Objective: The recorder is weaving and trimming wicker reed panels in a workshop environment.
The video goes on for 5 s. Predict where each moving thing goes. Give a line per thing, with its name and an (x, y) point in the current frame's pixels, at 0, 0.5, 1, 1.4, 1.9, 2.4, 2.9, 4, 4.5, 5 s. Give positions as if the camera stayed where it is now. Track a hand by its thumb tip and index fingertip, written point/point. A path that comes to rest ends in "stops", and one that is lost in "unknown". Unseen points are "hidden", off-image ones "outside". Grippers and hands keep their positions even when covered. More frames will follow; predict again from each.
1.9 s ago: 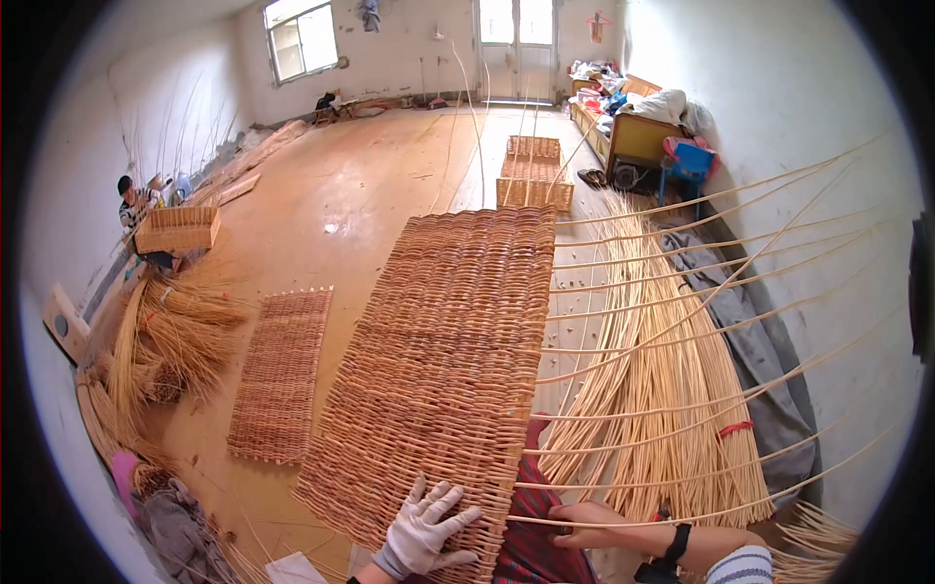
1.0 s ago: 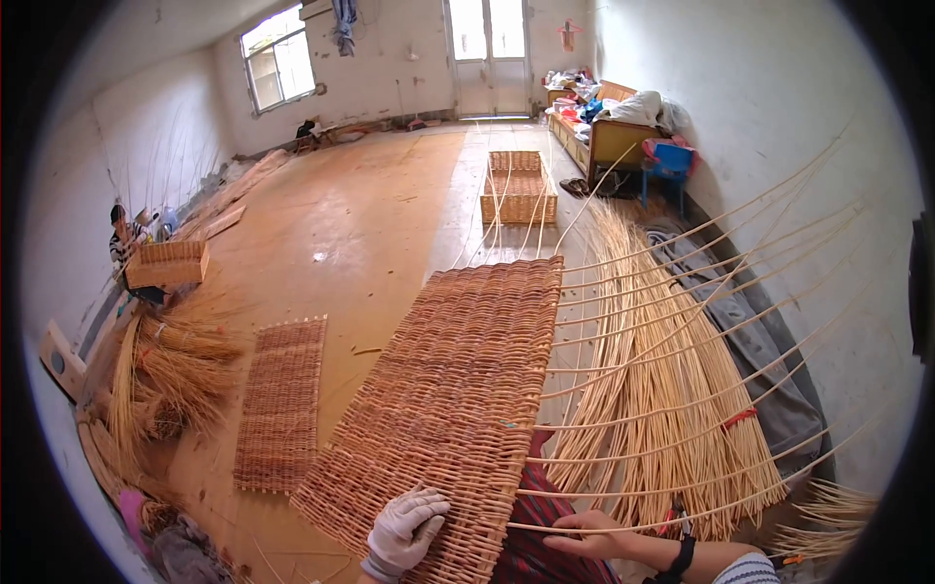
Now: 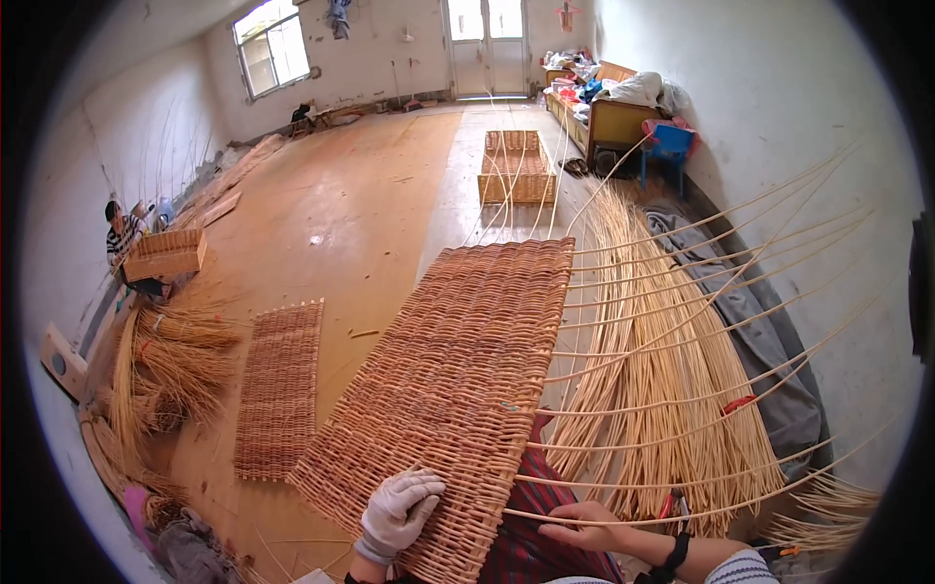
large woven wicker panel: (456, 380) (458, 371) (456, 360) (454, 368) (442, 392) (444, 396) (474, 381) (469, 372) (467, 411) (438, 427)
wooden-handled weaving knife: hidden hidden hidden hidden hidden (601, 527) (604, 518) hidden hidden (566, 509)
long pale reed: (709, 512) (703, 528) (690, 547) (643, 538) (643, 521) (651, 517) (667, 502) (693, 506) (693, 488) (685, 481)
left hand: (437, 497)/(441, 488) (471, 528)/(454, 482) (464, 533)/(448, 489) (473, 528)/(459, 488) (476, 532)/(469, 484) (484, 534)/(474, 486) (487, 528)/(498, 488) (473, 513)/(475, 484) (444, 494)/(444, 487) (442, 487)/(445, 474)
right hand: (542, 531)/(543, 531) (542, 535)/(541, 533) (535, 541)/(537, 534) (546, 530)/(547, 526) (551, 549)/(556, 529) (593, 545)/(598, 535) (615, 498)/(596, 503) (576, 503)/(565, 508) stops

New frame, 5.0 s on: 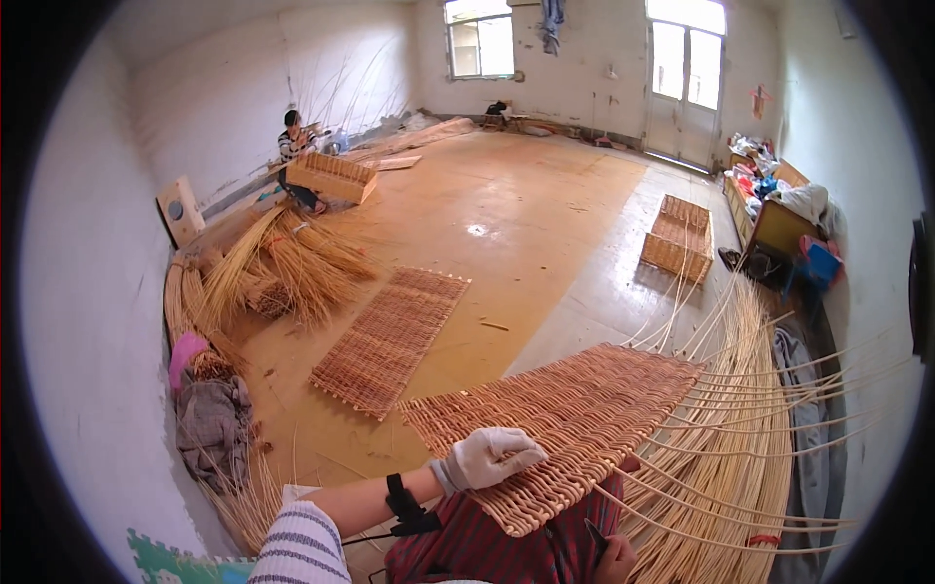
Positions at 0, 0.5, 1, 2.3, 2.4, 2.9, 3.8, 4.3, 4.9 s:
wooden-handled weaving knife: (599, 542) (593, 548) (602, 562) (596, 556) (596, 555) (592, 560) (599, 543) (601, 541) (598, 530)
long pale reed: (716, 543) (705, 520) (705, 534) (704, 522) (704, 522) (704, 520) (701, 517) (696, 515) (692, 518)
left hand: (536, 463)/(543, 455) (526, 525)/(569, 459) (530, 552)/(571, 482) stops
right hand: (615, 537)/(603, 539) (584, 571)/(595, 552) outside/(602, 552) (600, 578)/(593, 551) (600, 577)/(592, 552) (594, 581)/(590, 554) (606, 565)/(597, 539) (612, 554)/(593, 539) (610, 545)/(593, 525)

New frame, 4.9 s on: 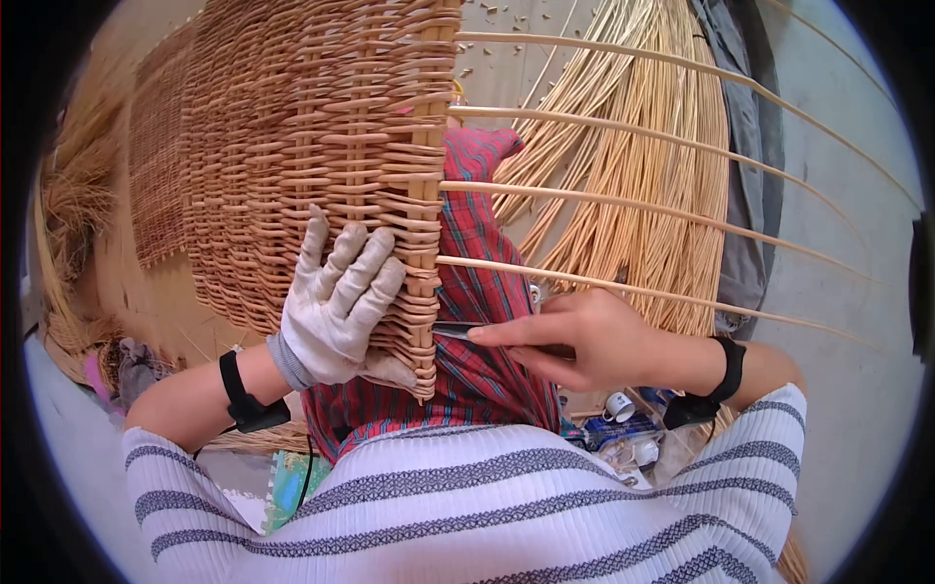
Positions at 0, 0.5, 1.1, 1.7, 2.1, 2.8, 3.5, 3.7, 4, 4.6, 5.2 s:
large woven wicker panel: (314, 131) (323, 104) (321, 91) (333, 51) (303, 59) (314, 65) (316, 136) (317, 133) (309, 148) (307, 154) (320, 148)
wooden-handled weaving knife: (489, 337) (493, 348) (503, 321) (498, 330) (478, 299) (501, 331) (533, 306) (532, 312) (524, 318) (529, 332) (499, 296)
long pale reed: (650, 292) (643, 299) (652, 266) (631, 263) (629, 239) (624, 259) (657, 237) (667, 244) (664, 263) (682, 278) (657, 272)
long pale reed: hidden hidden hidden hidden hidden hidden (699, 309) (658, 343) (617, 364) (674, 345) (652, 298)
left hand: (412, 382)/(397, 255) (404, 378)/(394, 261) (412, 368)/(400, 250) (400, 404)/(408, 308) (406, 375)/(421, 302) (398, 405)/(408, 320) (424, 385)/(402, 273) (423, 385)/(406, 279) (414, 392)/(400, 295) (413, 402)/(398, 293) (412, 384)/(404, 286)
right hand: (520, 357)/(477, 334) (505, 359)/(468, 344) (527, 375)/(451, 318) (504, 377)/(448, 329) (481, 309)/(491, 285) (458, 190)/(468, 173) (636, 353)/(649, 328) (566, 319)/(591, 310) (572, 350)/(588, 358) (571, 328)/(557, 313) (504, 307)/(465, 302)

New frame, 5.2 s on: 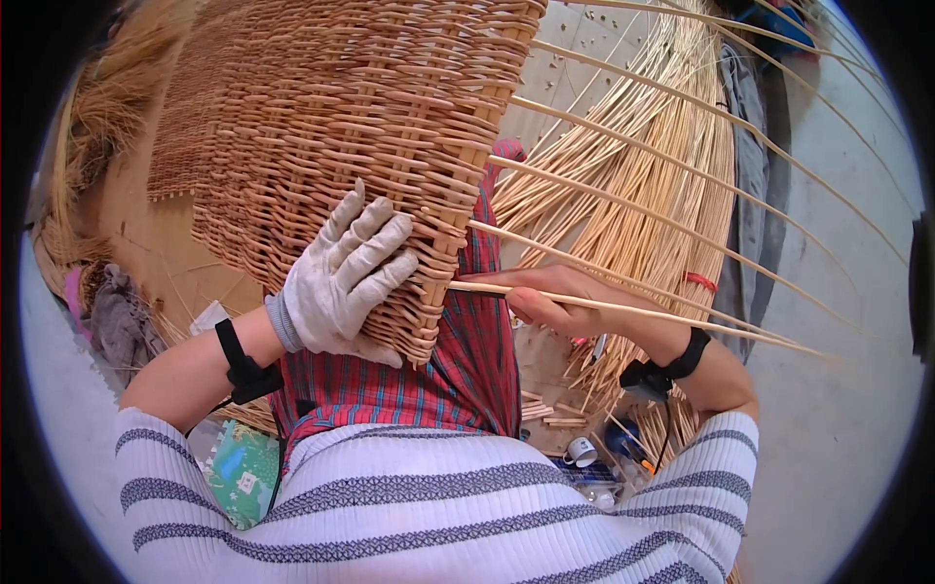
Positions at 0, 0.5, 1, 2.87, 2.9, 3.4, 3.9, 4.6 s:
large woven wicker panel: (373, 109) (359, 105) (346, 103) (347, 113) (350, 111) (359, 117) (357, 136) (355, 110)
wooden-handled weaving knife: (504, 288) (528, 276) (588, 300) (509, 372) (510, 373) (493, 359) (481, 357) (453, 339)
long pale reed: (657, 291) (665, 261) (672, 236) (663, 251) (664, 253) (649, 265) (641, 274) (652, 255)
long pale reed: (650, 312) (637, 329) (651, 317) (646, 320) (647, 321) (636, 333) (613, 336) (637, 331)
left hand: (395, 364)/(416, 256) (409, 358)/(424, 247) (408, 356)/(419, 240) (408, 354)/(431, 240) (408, 353)/(430, 239) (404, 334)/(418, 266) (404, 341)/(421, 271) (407, 349)/(416, 256)
right hand: (507, 297)/(468, 290) (538, 286)/(531, 266) (586, 298)/(532, 284) (523, 403)/(498, 369) (525, 399)/(497, 367) (515, 397)/(483, 361) (513, 379)/(474, 350) (511, 359)/(460, 339)

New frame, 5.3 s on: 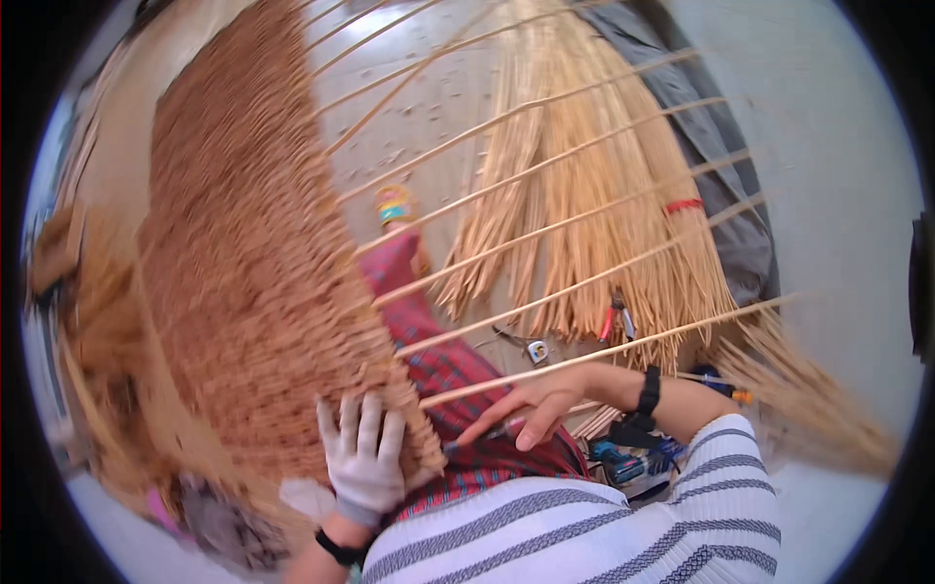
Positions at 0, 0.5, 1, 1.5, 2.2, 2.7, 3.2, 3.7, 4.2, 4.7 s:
large woven wicker panel: (248, 241) (254, 231) (272, 284) (215, 340) (223, 351) (222, 360) (226, 342) (221, 343) (221, 344) (219, 357)
wooden-handled weaving knife: (494, 432) (511, 436) (509, 456) (516, 408) (526, 404) (522, 409) (531, 394) (524, 401) stops
long pale reed: (599, 274) (605, 245) (582, 238) (613, 213) (667, 233) (598, 282) (590, 255) (577, 258) (581, 256) (600, 254)
long pale reed: (621, 347) (655, 330) (640, 305) (660, 255) (698, 276) (639, 319) (650, 291) (642, 300) (628, 296) (654, 292)
left hand: (435, 462)/(390, 406) (438, 470)/(388, 416) (392, 478)/(371, 438) (442, 470)/(379, 423) (447, 451)/(386, 408) (452, 441)/(378, 373) (457, 437)/(391, 366) (453, 442)/(385, 370) (452, 441)/(383, 372) (448, 444)/(379, 376)
right hand: (517, 449)/(460, 429) (483, 284)/(482, 267) (440, 288)/(440, 274) (504, 287)/(508, 281) (519, 322)/(515, 324) (526, 311)/(523, 314) (515, 282)/(508, 283) (527, 284)/(520, 285) (550, 284)/(540, 286) (534, 294)/(525, 297)

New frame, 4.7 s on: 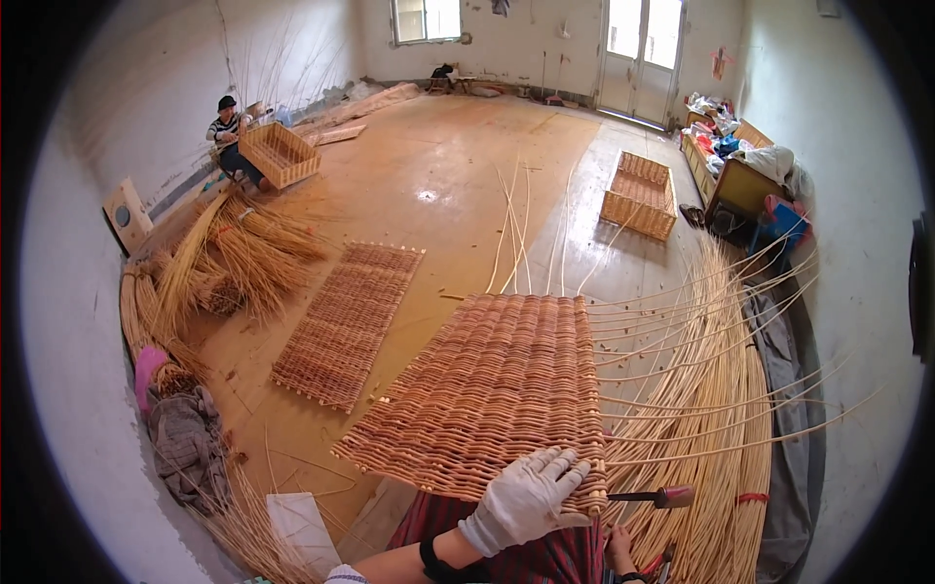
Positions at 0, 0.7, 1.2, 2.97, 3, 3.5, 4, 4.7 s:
large woven wicker panel: (497, 384) (521, 386) (531, 371) (527, 351) (530, 349) (536, 344) (516, 381) (510, 437)
wooden-handled weaving knife: (654, 496) (647, 500) (635, 517) hidden hidden hidden hidden (574, 579)
long pale reed: (723, 426) (733, 431) (731, 460) (735, 455) (734, 453) (708, 497) (682, 536) (663, 560)
long pale reed: (738, 447) (749, 449) (731, 480) (727, 487) (727, 485) (676, 538) (670, 555) (663, 560)
long pale reed: hidden (731, 464) (740, 474) (612, 546) (618, 546) (664, 561) (667, 559) outside
left hand: (590, 517)/(585, 458) (581, 521)/(572, 460) (571, 535)/(583, 457) (546, 550)/(574, 494) (545, 549)/(573, 494) (544, 556)/(575, 503) (527, 559)/(542, 499) (516, 572)/(539, 500)
right hand: (616, 522)/(607, 522) (718, 500)/(719, 491) (650, 500)/(639, 500) (613, 540)/(598, 537) (610, 542)/(597, 538) (596, 549)/(582, 545) (581, 549)/(566, 533) outside

